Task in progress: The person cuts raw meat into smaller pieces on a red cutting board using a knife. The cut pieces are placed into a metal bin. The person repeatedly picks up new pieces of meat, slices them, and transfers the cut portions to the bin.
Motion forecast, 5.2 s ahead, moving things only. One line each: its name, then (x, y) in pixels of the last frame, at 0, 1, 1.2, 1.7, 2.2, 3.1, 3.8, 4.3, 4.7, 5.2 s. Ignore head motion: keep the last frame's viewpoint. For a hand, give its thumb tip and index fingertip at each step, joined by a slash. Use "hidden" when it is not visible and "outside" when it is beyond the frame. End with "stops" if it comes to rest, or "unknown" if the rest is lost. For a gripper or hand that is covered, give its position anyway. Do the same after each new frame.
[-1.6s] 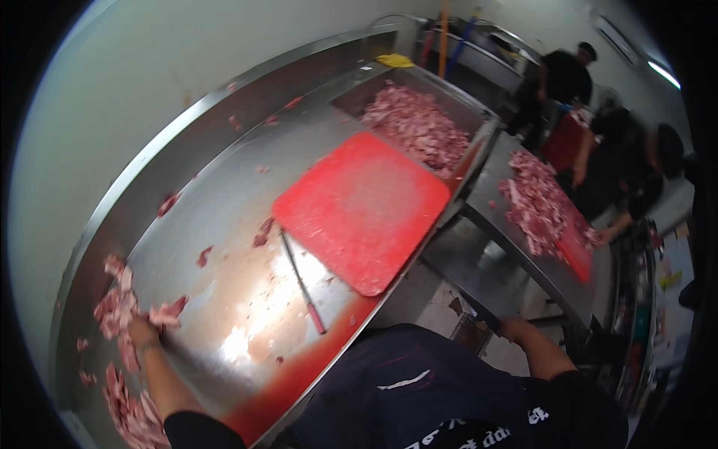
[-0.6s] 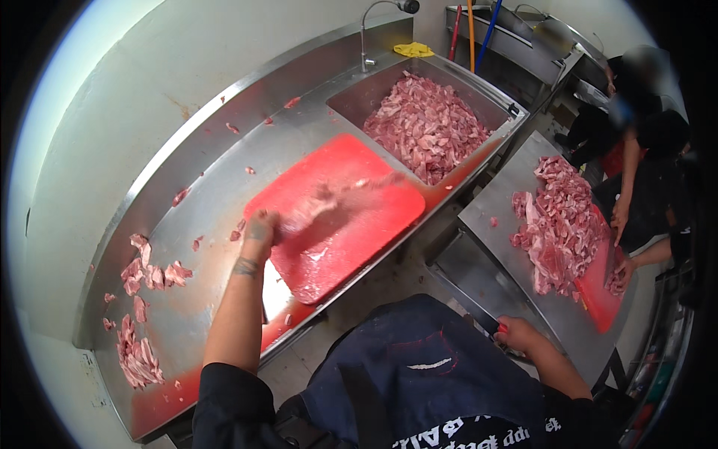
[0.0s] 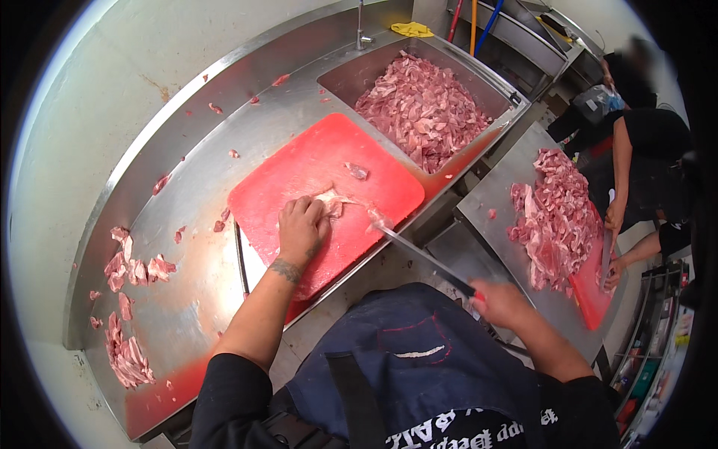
large knife with red handle: (435, 266) (399, 226) (416, 197) (372, 180) (367, 186) (350, 200) (304, 198) (374, 200) (308, 207) (364, 210)
fatty strip of raw meat: (326, 207) (325, 207) (321, 208) (311, 209) (321, 213) (325, 215) (324, 217) (317, 217) (315, 219) (298, 229)
left hand: (325, 218)/(322, 204) (326, 219)/(319, 214) (333, 200)/(327, 195) (356, 181)/(355, 178) (316, 220)/(308, 211) (315, 210)/(311, 205) (316, 214)/(314, 211) (305, 218)/(299, 212) (313, 217)/(310, 214) (291, 228)/(285, 224)
right hand: (473, 303)/(476, 288) (442, 260)/(445, 244) (457, 242)/(461, 227) (407, 211)/(405, 199) (415, 220)/(396, 187) (405, 221)/(377, 196) (360, 212)/(334, 200) (444, 225)/(412, 200) (360, 222)/(336, 203) (424, 224)/(394, 204)

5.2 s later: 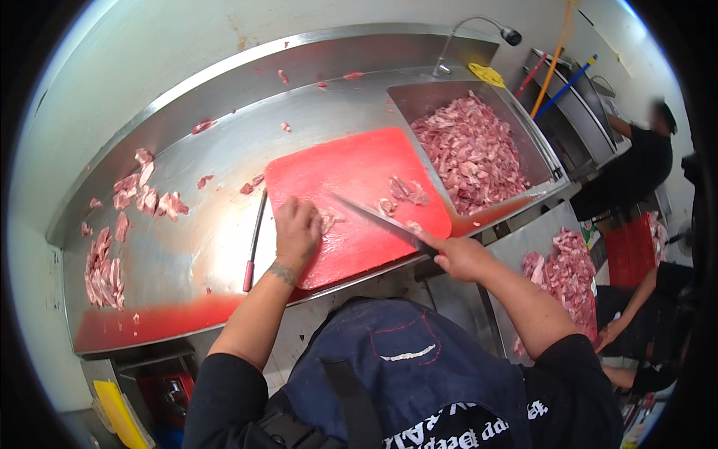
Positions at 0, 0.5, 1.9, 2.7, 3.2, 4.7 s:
large knife with red handle: (390, 227) (386, 215) (430, 176) (425, 235) (383, 175) (408, 187)
fatty strip of raw meat: (323, 221) (354, 216) (350, 222) (332, 221) (326, 219) (333, 220)
left hand: (316, 217)/(312, 212) (352, 211)/(348, 201) (340, 217)/(338, 202) (396, 216)/(397, 211) (379, 220)/(386, 212) (327, 237)/(317, 209)
right hand: (440, 259)/(420, 231) (429, 258)/(412, 224) (445, 224)/(448, 185) (449, 285)/(444, 247) (402, 206)/(396, 178) (413, 212)/(411, 186)

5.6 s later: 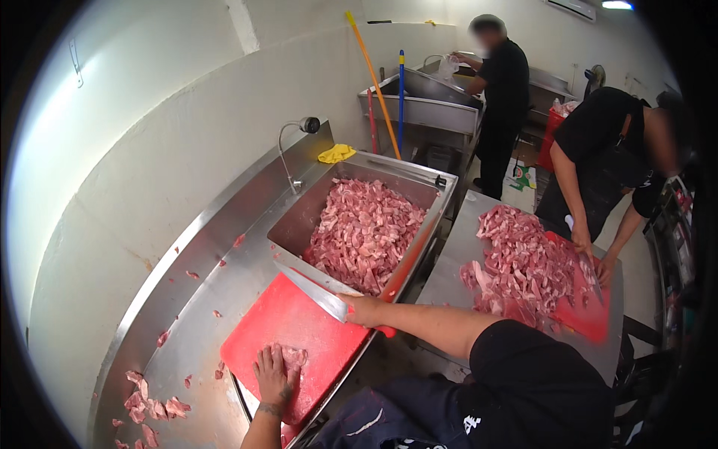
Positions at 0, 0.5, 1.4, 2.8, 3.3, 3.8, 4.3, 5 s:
large knife with red handle: (328, 300) (330, 294) (333, 296) (310, 346) (311, 345) (311, 348) (314, 349) (332, 358)
left hand: (298, 369)/(275, 348) (298, 363)/(275, 342) (298, 363)/(276, 342) (288, 358)/(284, 354) stops
right hand: (347, 320)/(334, 296) (346, 314)/(343, 287) (346, 313)/(342, 287) (357, 361)/(334, 346) (360, 364)/(336, 346) (360, 365)/(333, 350) (362, 368)/(332, 350) (370, 377)/(344, 357)

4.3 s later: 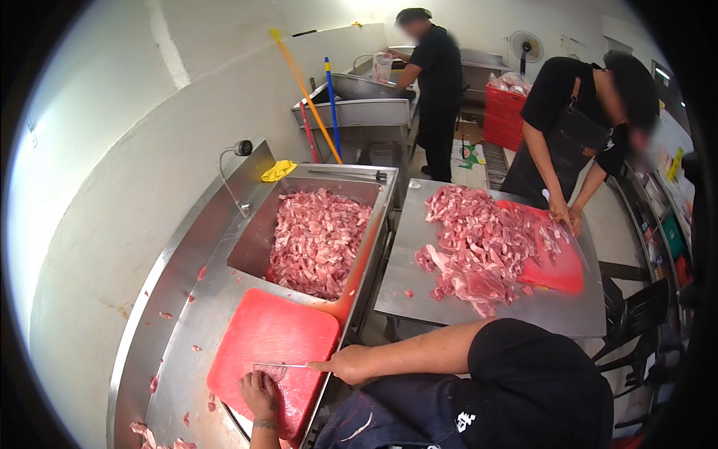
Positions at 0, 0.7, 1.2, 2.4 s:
large knife with red handle: (292, 365) (309, 370) (305, 366) (276, 369)
right hand: (342, 374)/(310, 363) (350, 381)/(321, 367) (367, 371)/(338, 358) (325, 370)/(301, 359)

